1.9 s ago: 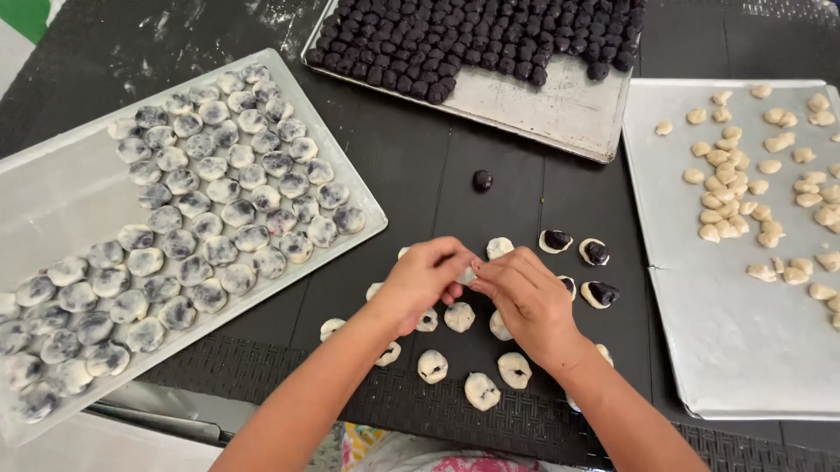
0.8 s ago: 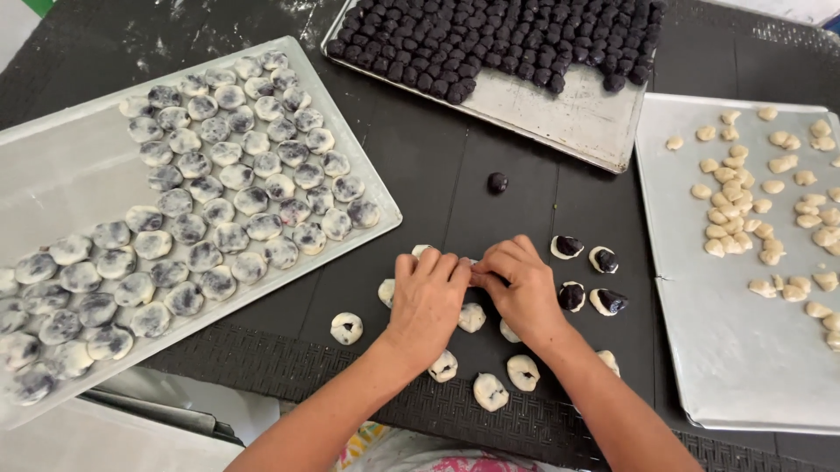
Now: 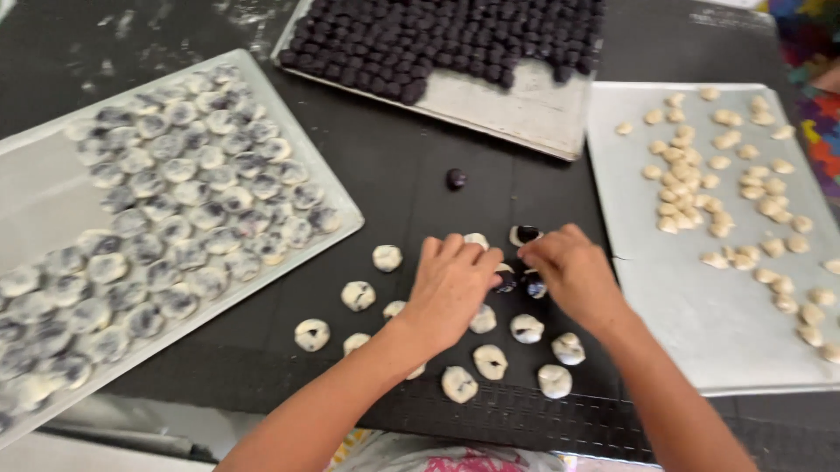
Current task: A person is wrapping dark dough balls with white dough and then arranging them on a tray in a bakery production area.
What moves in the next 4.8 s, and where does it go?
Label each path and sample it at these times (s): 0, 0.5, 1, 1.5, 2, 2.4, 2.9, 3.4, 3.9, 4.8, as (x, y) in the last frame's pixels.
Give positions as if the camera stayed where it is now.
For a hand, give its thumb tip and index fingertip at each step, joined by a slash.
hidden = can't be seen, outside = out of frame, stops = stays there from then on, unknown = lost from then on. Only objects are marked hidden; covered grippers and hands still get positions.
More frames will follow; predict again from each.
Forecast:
dark ball in white dough wrapper: (415, 262) (436, 267) stops
dark ball in white dough wrapper: (533, 283) (533, 283) (533, 283) (533, 283) (533, 283) (533, 283) (533, 283) (533, 283) (541, 288) (583, 291)
left hand: (502, 277)/(496, 260) (506, 286)/(501, 274) (506, 283)/(502, 274) (498, 269)/(501, 260) (494, 282)/(503, 252) (493, 287)/(481, 279) (440, 295)/(446, 265) (502, 281)/(504, 272) (547, 292)/(546, 272) (579, 280)/(570, 284)
right hand: (522, 260)/(523, 257) (512, 284)/(509, 281) (516, 284)/(517, 264) (509, 292)/(509, 268) (492, 299)/(501, 282) (499, 296)/(507, 285) (468, 238)/(475, 208) (554, 245)/(548, 236) (547, 274)/(550, 276) (557, 299)/(573, 285)

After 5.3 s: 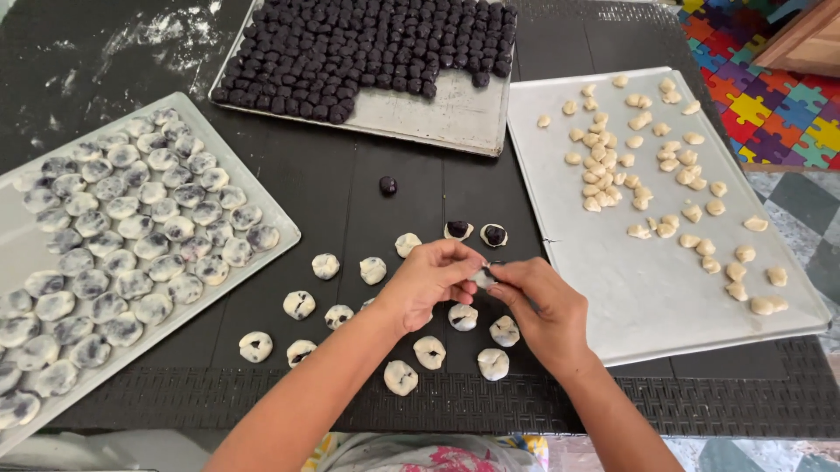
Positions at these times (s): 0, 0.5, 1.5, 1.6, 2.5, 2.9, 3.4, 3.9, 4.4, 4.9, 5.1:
dark ball in white dough wrapper: (482, 275) (472, 276) (466, 290) stops
dark ball in white dough wrapper: hidden hidden hidden hidden (493, 280) (498, 276) (528, 275) (526, 284) (516, 285) (508, 291) (510, 290)
left hand: (481, 262)/(482, 261) (458, 285)/(474, 240) (412, 264)/(416, 234) (425, 267)/(427, 259) (493, 288)/(491, 257) (494, 278)/(491, 267) (532, 262)/(530, 265) (524, 274)/(523, 288) (508, 285)/(504, 265) (510, 293)/(506, 286) (510, 300)/(503, 278)
right hand: (486, 287)/(488, 271) (463, 286)/(472, 286) (427, 237)/(426, 200) (425, 244)/(428, 201) (497, 270)/(498, 269) (490, 290)/(496, 271) (516, 272)/(525, 260) (519, 286)/(527, 284) (520, 296)/(529, 269) (507, 286)/(514, 284) (524, 284)/(523, 279)

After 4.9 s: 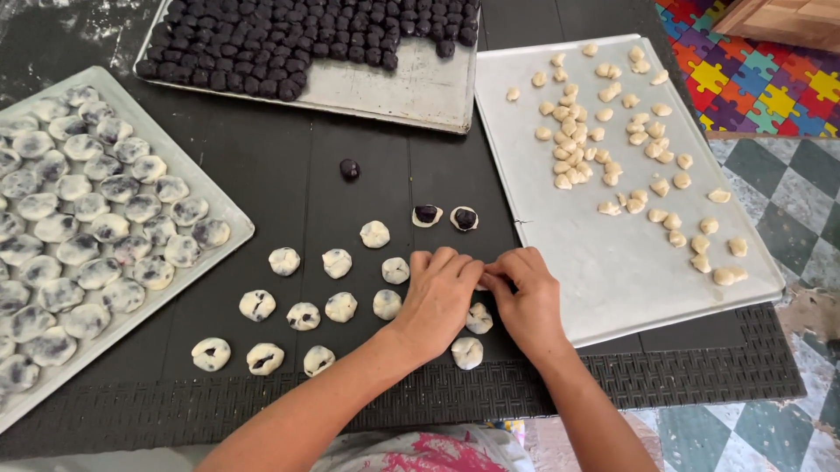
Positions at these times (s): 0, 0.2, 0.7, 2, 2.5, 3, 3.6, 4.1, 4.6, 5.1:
dark ball in white dough wrapper: (425, 215) (425, 215) (425, 215) (419, 207) (425, 196) (422, 213) (414, 217) stops
left hand: (484, 282)/(479, 274) (483, 288)/(476, 266) (449, 253)/(458, 230) (421, 215)/(414, 211) (428, 185)/(429, 184) (423, 207)/(422, 208) (412, 212)/(404, 211) (401, 225)/(407, 225) (406, 234)/(397, 214) (402, 215)/(404, 211)
right hand: (480, 274)/(487, 271) (498, 271)/(496, 266) (482, 222)/(487, 206) (422, 220)/(425, 203) (420, 196)/(424, 193) (416, 218)/(424, 210) (414, 230)/(427, 226) (408, 229)/(418, 224) (424, 237)/(424, 219) (423, 223)/(422, 219)

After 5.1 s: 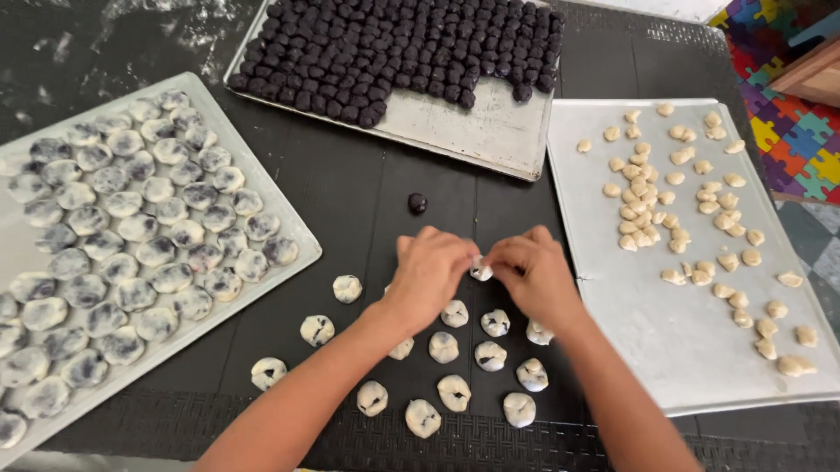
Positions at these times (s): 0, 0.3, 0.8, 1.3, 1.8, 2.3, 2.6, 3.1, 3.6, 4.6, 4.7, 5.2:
dark ball in white dough wrapper: hidden (534, 265) (534, 265) (534, 265) (537, 268) (539, 271) (568, 264) (543, 279) (526, 267) hidden hidden hidden
left hand: (473, 263)/(475, 259) (455, 259)/(453, 251) (486, 256)/(481, 262) (478, 249)/(489, 259) (522, 274)/(534, 238) (533, 281)/(539, 260) (564, 258)/(552, 270) (541, 262)/(540, 265) (519, 267)/(522, 246) (394, 315)/(405, 282) (324, 345)/(328, 315) (231, 392)/(221, 365)
right hand: (489, 270)/(490, 267) (452, 221)/(449, 187) (561, 229)/(550, 212) (562, 249)/(547, 236) (531, 275)/(522, 265) (533, 277)/(541, 268) (549, 270)/(565, 254) (554, 277)/(558, 271) (534, 274)/(544, 259) (488, 235)/(494, 187) (487, 226)/(496, 178) (448, 223)/(458, 176)

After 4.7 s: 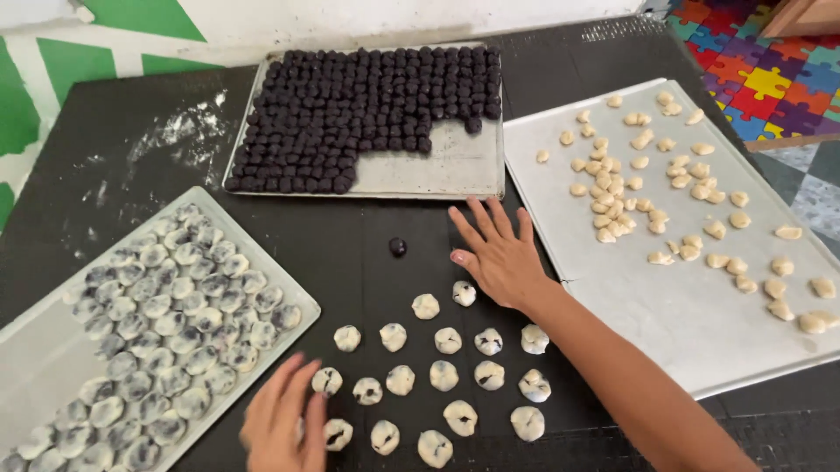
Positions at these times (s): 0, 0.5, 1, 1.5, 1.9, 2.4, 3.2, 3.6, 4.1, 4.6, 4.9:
metal tray of wrapped dough balls: (138, 351) (138, 351) (138, 351) (140, 366) (177, 365) (167, 365) (149, 386) (81, 404) stops
white dough ball with dark filling: (288, 429) (288, 429) (288, 429) (288, 429) (288, 429) (288, 429) (288, 429) (292, 431) (187, 414) (91, 399) hidden
white dough ball with dark filling: (327, 382) (327, 382) (327, 382) (327, 382) (327, 382) (327, 382) (327, 382) (323, 383) (217, 376) (116, 369) (117, 367)
left hand: (315, 392)/(314, 365) (253, 450)/(242, 427) outside/(212, 460) outside outside outside outside (253, 445)/(236, 419) (79, 432)/outside (65, 406)/(55, 408) (67, 395)/(62, 395)
right hand: (455, 254)/(454, 210) (415, 261)/(419, 217) (328, 323)/(307, 303) (285, 276)/(285, 261) (274, 275)/(295, 265) (143, 382)/(140, 314) (71, 348)/(58, 303) (296, 399)/(287, 373) (177, 405)/(186, 397) (95, 380)/(89, 368) (101, 367)/(86, 365)

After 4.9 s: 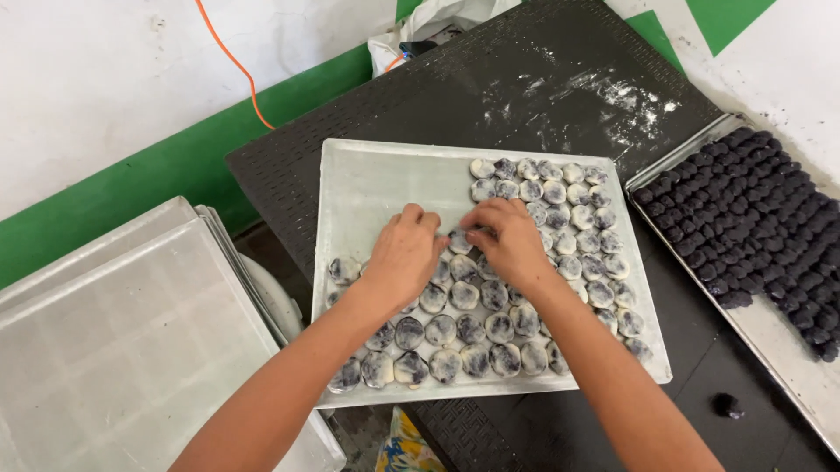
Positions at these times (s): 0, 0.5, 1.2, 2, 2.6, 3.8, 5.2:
dark ball in white dough wrapper: outside outside outside outside outside outside (435, 193)
white dough ball with dark filling: outside outside (500, 349) (433, 214) (436, 213) (431, 218) (431, 218)
white dough ball with dark filling: (633, 430) (633, 430) (632, 429) (457, 218) stops
white dough ball with dark filling: outside outside outside outside outside outside (455, 194)
left hand: (446, 239)/(435, 231) (450, 244)/(447, 219) outside (437, 208)/(437, 198) (442, 219)/(437, 202) outside/(700, 456) (439, 198)/(442, 180)
right hand: (466, 237)/(462, 226) (434, 283)/(456, 233) (641, 442)/(640, 410) (455, 214)/(453, 206) (466, 213)/(459, 193) outside/(734, 453) (454, 196)/(455, 183)

